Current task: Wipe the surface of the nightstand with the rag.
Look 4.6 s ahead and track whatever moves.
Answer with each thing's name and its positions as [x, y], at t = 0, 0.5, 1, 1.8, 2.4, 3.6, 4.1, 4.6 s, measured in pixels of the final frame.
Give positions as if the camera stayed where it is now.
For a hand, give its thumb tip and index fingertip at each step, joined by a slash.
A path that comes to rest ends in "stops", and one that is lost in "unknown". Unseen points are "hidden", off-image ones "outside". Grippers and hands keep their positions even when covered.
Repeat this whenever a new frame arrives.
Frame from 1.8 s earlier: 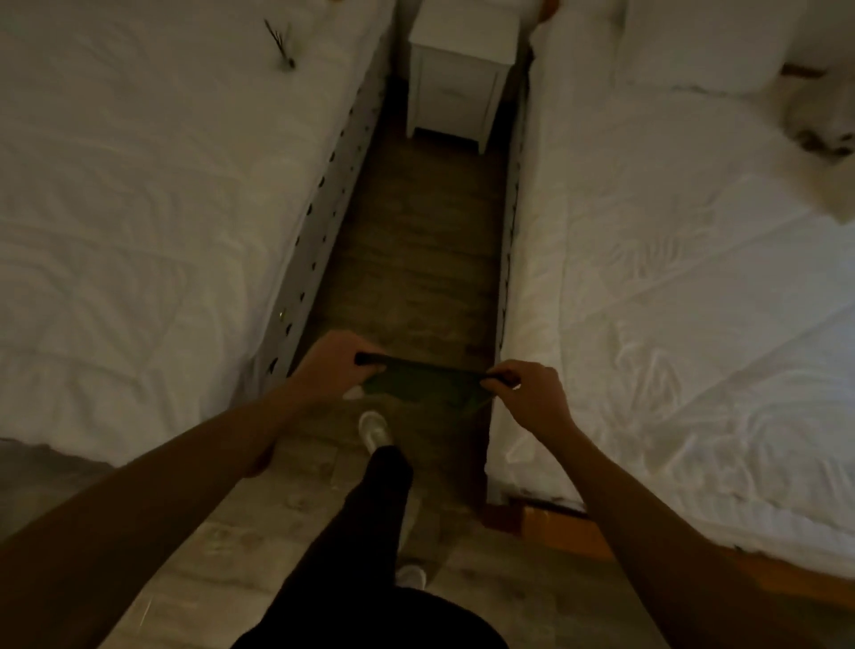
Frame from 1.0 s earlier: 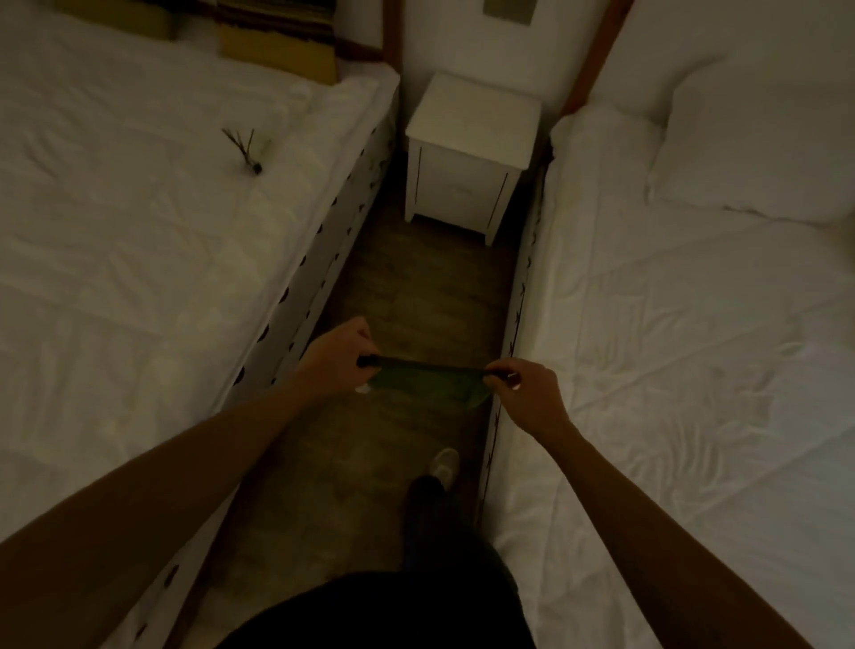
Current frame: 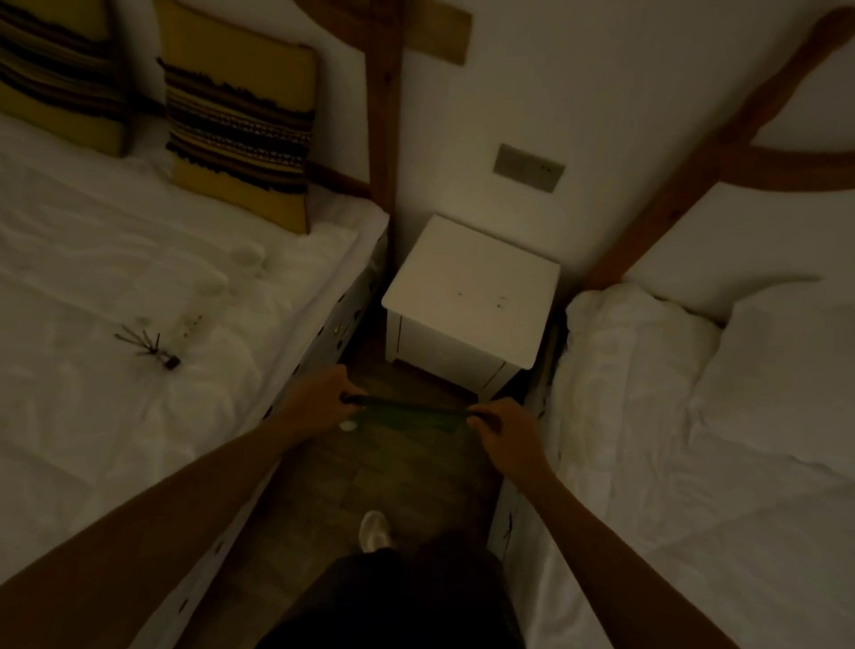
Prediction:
dark green rag: [414, 413] [424, 302] [422, 294] [428, 284] [474, 266] [492, 316] [503, 284] [535, 306]
left hand: [363, 409]/[373, 402] [386, 292]/[390, 292] [400, 274]/[398, 279] [438, 239]/[443, 233] [436, 261]/[441, 247] [459, 283]/[470, 271] [468, 283]/[471, 264] [467, 287]/[471, 266]
right hand: [471, 419]/[470, 413] [462, 314]/[460, 312] [459, 291]/[457, 288] [415, 292]/[403, 280] [456, 269]/[463, 254] [473, 332]/[472, 310] [487, 286]/[486, 274] [532, 298]/[550, 295]

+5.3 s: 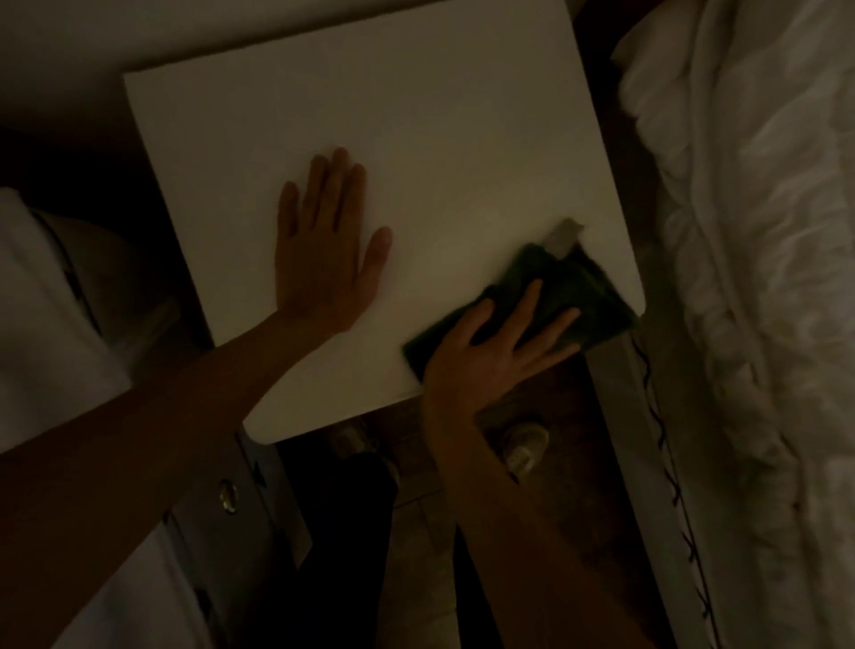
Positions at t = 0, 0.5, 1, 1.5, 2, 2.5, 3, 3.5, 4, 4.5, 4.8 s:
dark green rag: [528, 314] [304, 366] [284, 397] [365, 500] [395, 610] outside hidden hidden hidden hidden hidden
left hand: [382, 226]/[353, 169] [262, 390]/[201, 391] [288, 427]/[266, 412] [348, 526]/[292, 490] outside/[333, 618] outside unknown
right hand: [486, 300]/[527, 285] [277, 440]/[263, 379] [346, 404]/[337, 334] [413, 497]/[380, 475] [436, 619]/[434, 606] outside unknown

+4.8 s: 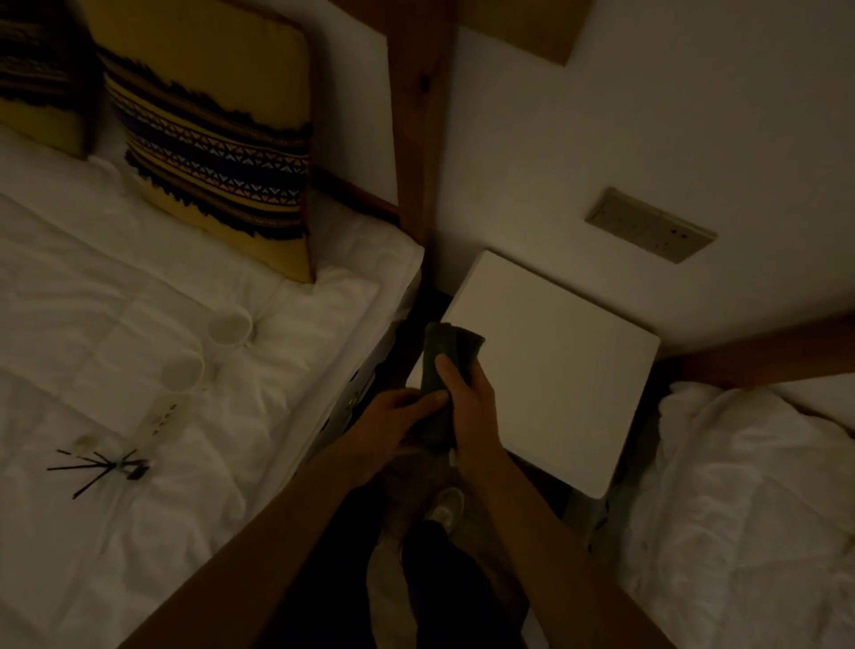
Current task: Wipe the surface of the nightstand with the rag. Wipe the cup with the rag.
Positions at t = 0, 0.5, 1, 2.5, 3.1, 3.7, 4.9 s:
dark green rag: [444, 381] [333, 334] [299, 301] hidden hidden hidden hidden
left hand: [451, 394]/[453, 405] [305, 348]/[314, 357] [265, 334]/[230, 310] unknown
right hand: [432, 360]/[437, 346] [329, 325]/[342, 285] [310, 317]/[296, 284] unknown

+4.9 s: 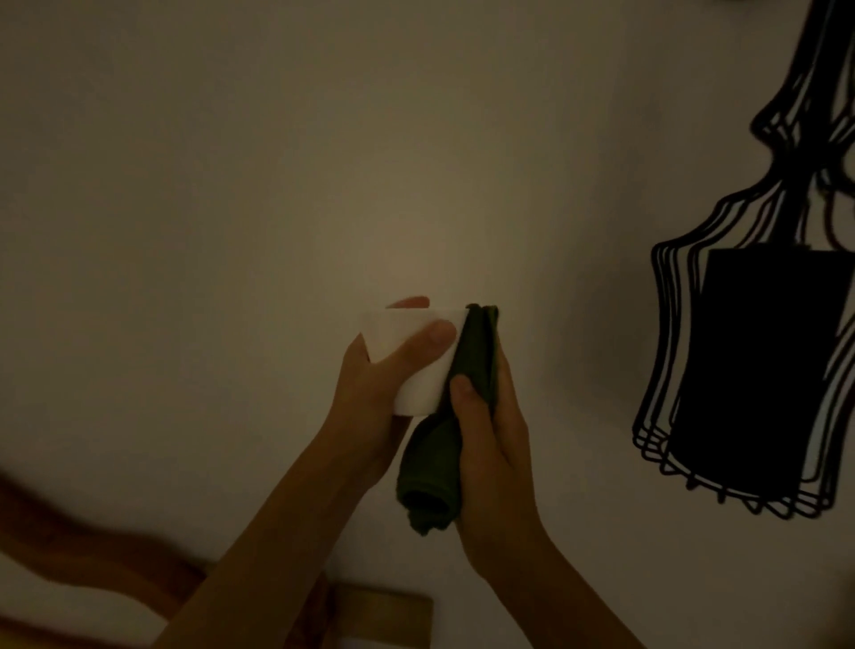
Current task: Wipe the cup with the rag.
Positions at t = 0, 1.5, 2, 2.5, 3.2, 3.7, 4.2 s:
dark green rag: [450, 418] [395, 427] [400, 430] [405, 434] [394, 474] outside outside
white cup: [412, 359] [354, 368] [345, 398] [334, 430] [321, 469] outside outside
left hand: [448, 331]/[441, 307] [355, 342]/[397, 356] unknown
right hand: [444, 381]/[474, 320] [401, 442]/[416, 379] unknown

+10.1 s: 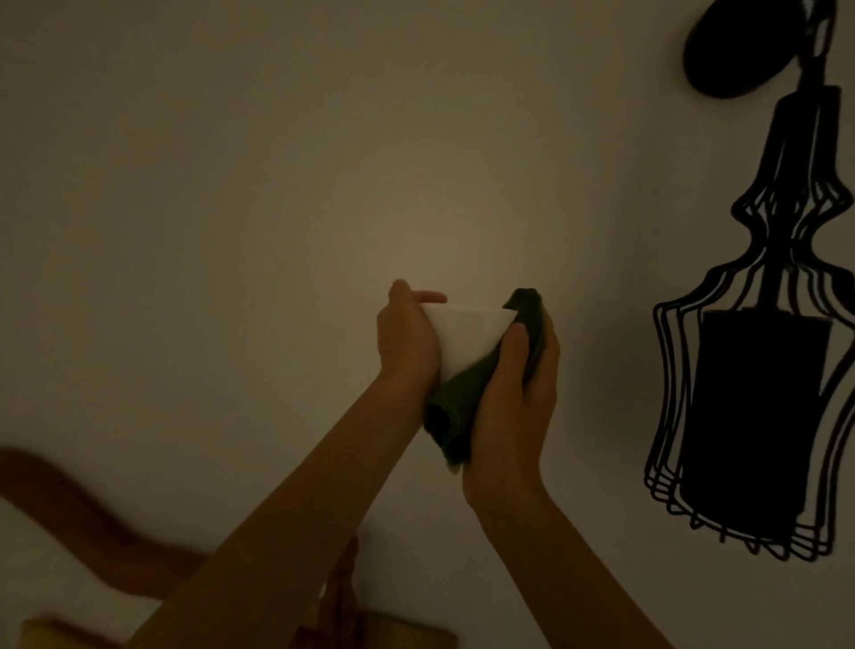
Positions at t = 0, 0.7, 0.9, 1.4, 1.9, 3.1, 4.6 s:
dark green rag: [484, 377] [457, 380] [453, 427] [469, 433] [466, 412] [428, 458] outside
white cup: [464, 343] [415, 343] [395, 351] [434, 383] [416, 382] [377, 386] outside
left hand: [406, 277]/[454, 300] [395, 323]/[382, 341] [373, 333]/[367, 339] [397, 329]/[438, 337] [462, 379]/[409, 334] [381, 352]/[381, 358] outside
right hand: [521, 326]/[539, 301] [470, 328]/[467, 298] [454, 369]/[457, 326] [492, 348]/[461, 348] [469, 345]/[458, 369] [433, 408]/[438, 402] outside

